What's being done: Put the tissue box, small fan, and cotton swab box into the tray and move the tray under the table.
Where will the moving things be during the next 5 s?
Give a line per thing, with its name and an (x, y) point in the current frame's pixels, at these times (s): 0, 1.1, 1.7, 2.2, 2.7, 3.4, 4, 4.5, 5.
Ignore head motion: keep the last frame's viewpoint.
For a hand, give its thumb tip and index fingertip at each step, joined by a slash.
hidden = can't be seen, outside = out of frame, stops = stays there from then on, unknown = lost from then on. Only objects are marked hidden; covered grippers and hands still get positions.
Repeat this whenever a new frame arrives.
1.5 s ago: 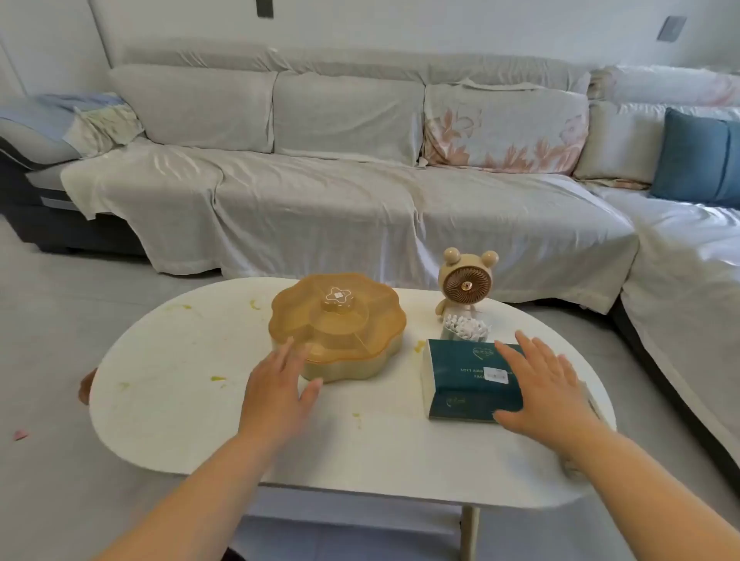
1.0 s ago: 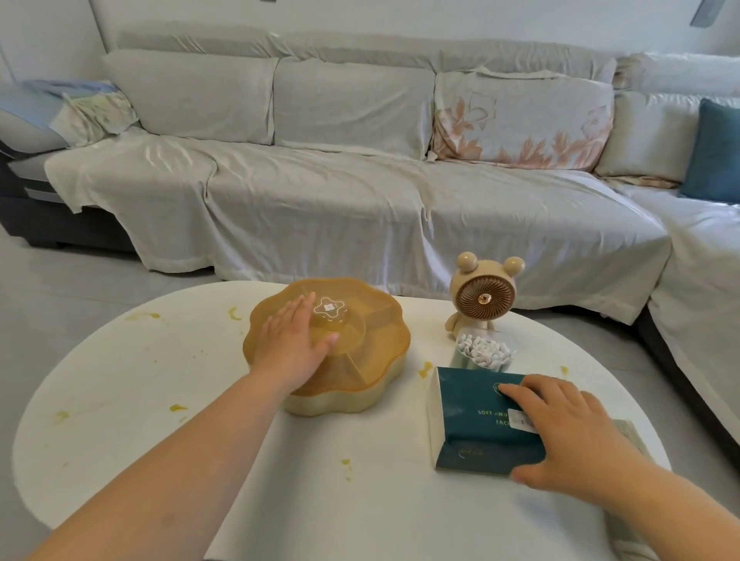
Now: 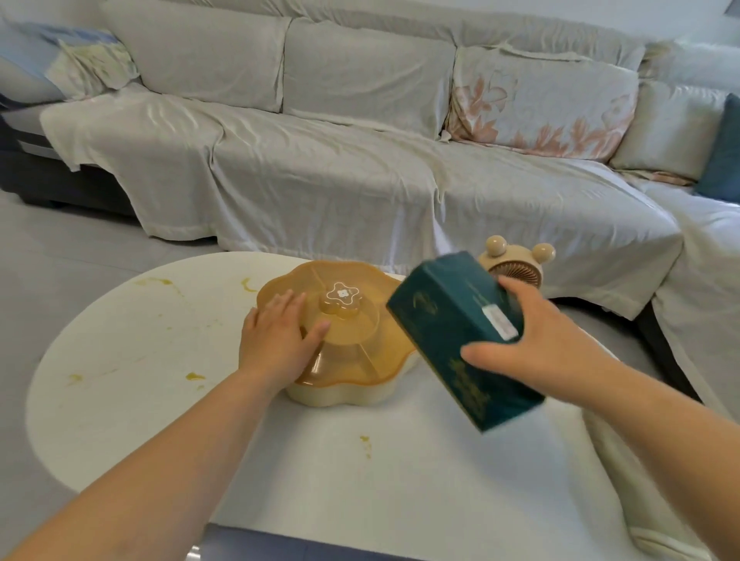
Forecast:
dark green tissue pack: (466, 339) (401, 286) (409, 279) stops
small beige bear-shaped fan: (517, 266) (517, 266) (517, 266) (510, 286) (535, 249) (315, 220) (267, 291) (283, 288) (271, 289)
left hand: (323, 315)/(301, 285) (322, 309)/(302, 282) (321, 323)/(316, 299) (320, 324)/(315, 302) (320, 322)/(314, 300) (318, 271)/(313, 223) (280, 288)/(264, 298) (289, 283)/(279, 296) (277, 286)/(274, 301)
right hand: (453, 352)/(474, 277) (379, 254)/(413, 240) (513, 270)/(565, 225) (506, 285)/(535, 258) (536, 247)/(571, 219) (331, 178)/(361, 151) (532, 313)/(576, 289) (477, 362)/(504, 338) (480, 362)/(507, 341)

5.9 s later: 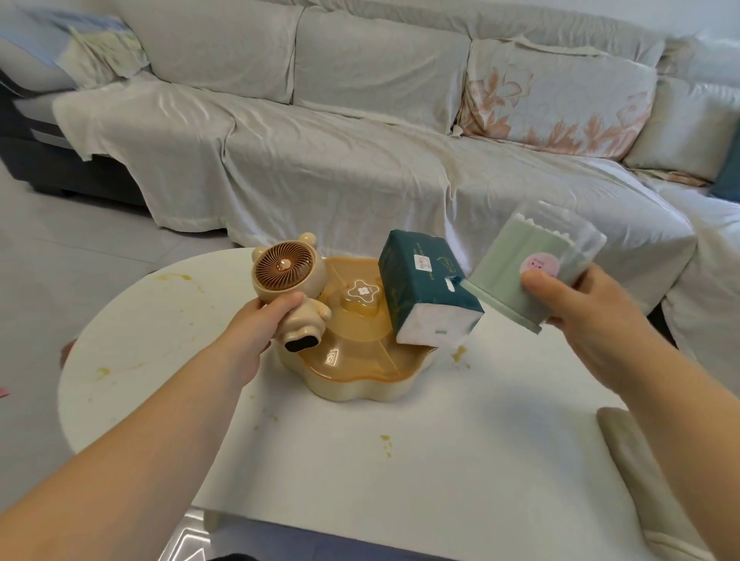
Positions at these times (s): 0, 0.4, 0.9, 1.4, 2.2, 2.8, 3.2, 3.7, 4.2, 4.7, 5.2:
amber flower-shaped lidded tray: (358, 332) (358, 332) (358, 332) (358, 332) (358, 332) (358, 332) (358, 332) (358, 332) (355, 343) (305, 464) outside
dark green tissue pack: (428, 287) (428, 287) (428, 287) (428, 287) (428, 287) (428, 287) (428, 287) (427, 286) (426, 289) (427, 409) outside
small beige bear-shaped fan: (291, 289) (292, 289) (294, 289) (292, 290) (301, 288) (299, 287) (299, 287) (300, 287) (294, 289) (196, 391) outside
pale green cotton swab box: (534, 266) (359, 275) (352, 290) (348, 281) (353, 278) (351, 276) (364, 279) (364, 279) (361, 279) (311, 377) outside
left hand: (299, 291)/(299, 294) (301, 291)/(293, 292) (302, 292)/(294, 293) (301, 290)/(280, 288) (305, 290)/(260, 266) (304, 291)/(263, 265) (294, 289)/(264, 265) (295, 289)/(275, 264) (291, 290)/(264, 267) (179, 406)/(148, 351) outside
right hand: (528, 280)/(512, 255) (324, 280)/(364, 258) (325, 293)/(368, 263) (334, 256)/(369, 219) (338, 248)/(361, 223) (332, 272)/(372, 242) (406, 222)/(423, 189) (445, 277)/(436, 289) (439, 289)/(428, 291) (460, 410)/(421, 383) outside

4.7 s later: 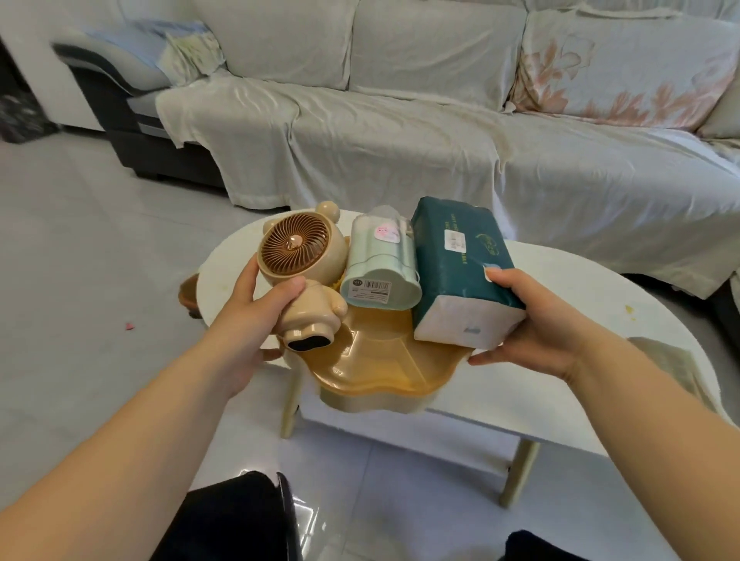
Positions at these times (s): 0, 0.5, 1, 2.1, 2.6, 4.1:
amber flower-shaped lidded tray: (372, 334) (177, 521) outside (369, 447) (384, 437) (396, 400)
dark green tissue pack: (462, 272) (254, 442) (234, 496) (408, 410) (424, 404) (436, 388)
small beige bear-shaped fan: (304, 272) (45, 466) (65, 531) (319, 414) (343, 397) (358, 367)
pale green cotton swab box: (382, 260) (153, 428) (153, 496) (362, 400) (382, 391) (397, 369)
left hand: (298, 273)/(273, 246) (20, 482)/outside (48, 548)/(31, 499) (319, 422)/(295, 393) (344, 404)/(315, 380) (361, 381)/(347, 368)
right hand: (486, 278)/(460, 273) (280, 467)/(270, 431) (236, 535)/(256, 485) (422, 424)/(412, 412) (437, 414)/(432, 411) (438, 386)/(443, 385)

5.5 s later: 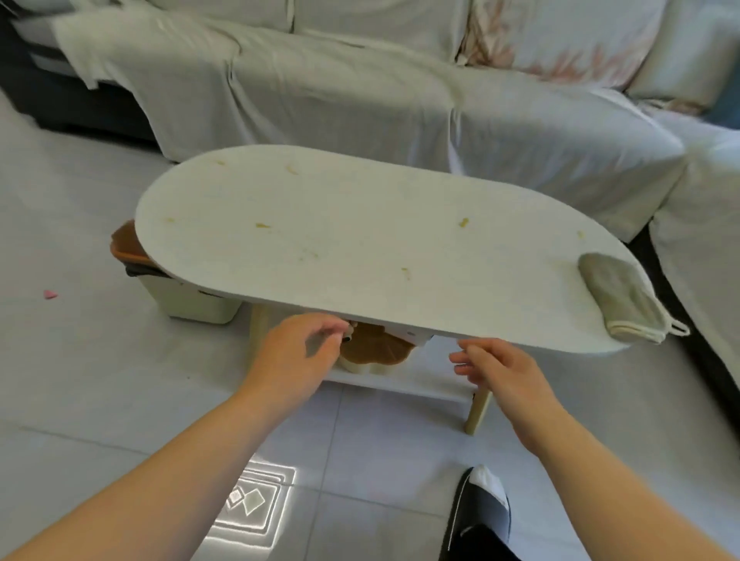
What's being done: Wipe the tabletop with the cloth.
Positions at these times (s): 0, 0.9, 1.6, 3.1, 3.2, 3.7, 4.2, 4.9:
gray-green cleaning cloth: (624, 297) (613, 277) (602, 264) (533, 191) (551, 196) (517, 192) (496, 203) (511, 223)
left hand: (338, 332)/(356, 331) (392, 258)/(389, 252) (388, 264)/(379, 254) (381, 217)/(389, 203) (381, 217)/(389, 203) (388, 218)/(385, 212) (385, 218)/(384, 212) (377, 223)/(381, 212)
right hand: (464, 344)/(451, 344) (587, 284)/(605, 261) (586, 273)/(583, 259) (526, 201)/(522, 189) (543, 205)/(541, 195) (517, 207)/(507, 193) (492, 227)/(477, 207) (504, 251)/(491, 224)

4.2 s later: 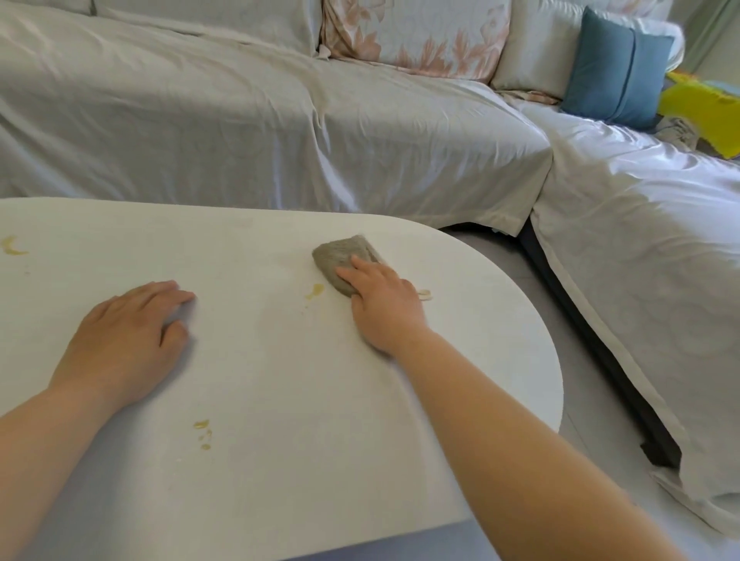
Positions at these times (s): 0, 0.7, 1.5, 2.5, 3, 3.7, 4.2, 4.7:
gray-green cleaning cloth: (350, 266) (369, 299) (351, 372) (504, 400) (430, 399) (435, 321) (305, 234) (369, 220)
left hand: (180, 316)/(188, 296) (171, 322)/(184, 296) (168, 320)/(184, 292) (136, 414)/(162, 369) (133, 414)/(156, 373) (140, 368)/(156, 331) (145, 364)/(159, 326) (121, 377)/(163, 324)
right hand: (356, 292)/(333, 262) (373, 332)/(352, 290) (359, 458)/(330, 411) (503, 438)/(487, 378) (446, 447)/(415, 383) (435, 358)/(424, 313) (297, 261)/(288, 229) (370, 243)/(359, 217)

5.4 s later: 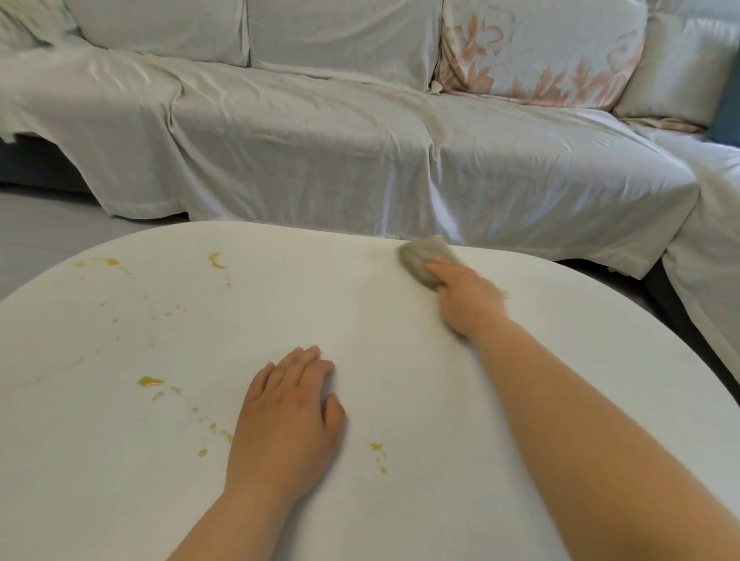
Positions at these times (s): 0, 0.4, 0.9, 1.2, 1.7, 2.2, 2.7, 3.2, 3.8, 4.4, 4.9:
gray-green cleaning cloth: (430, 263) (437, 293) (551, 308) (407, 332) (554, 389) (539, 400) (377, 474) (355, 480) (297, 389) (318, 239) (339, 232)
left hand: (330, 381)/(332, 346) (331, 378)/(331, 338) (329, 381)/(332, 341) (328, 381)/(329, 342) (290, 493)/(311, 410) (279, 524)/(290, 489) (279, 529)/(287, 487) (270, 527)/(283, 497) (42, 524)/(52, 455) (86, 450)/(122, 443) (74, 451)/(123, 444)
right hand: (443, 285)/(424, 259) (442, 319)/(423, 284) (551, 336)/(535, 301) (411, 366)/(386, 323) (554, 425)/(531, 371) (546, 440)/(521, 384) (426, 553)/(377, 491) outside (307, 432)/(281, 386) (304, 260)/(310, 239) (330, 254)/(336, 235)

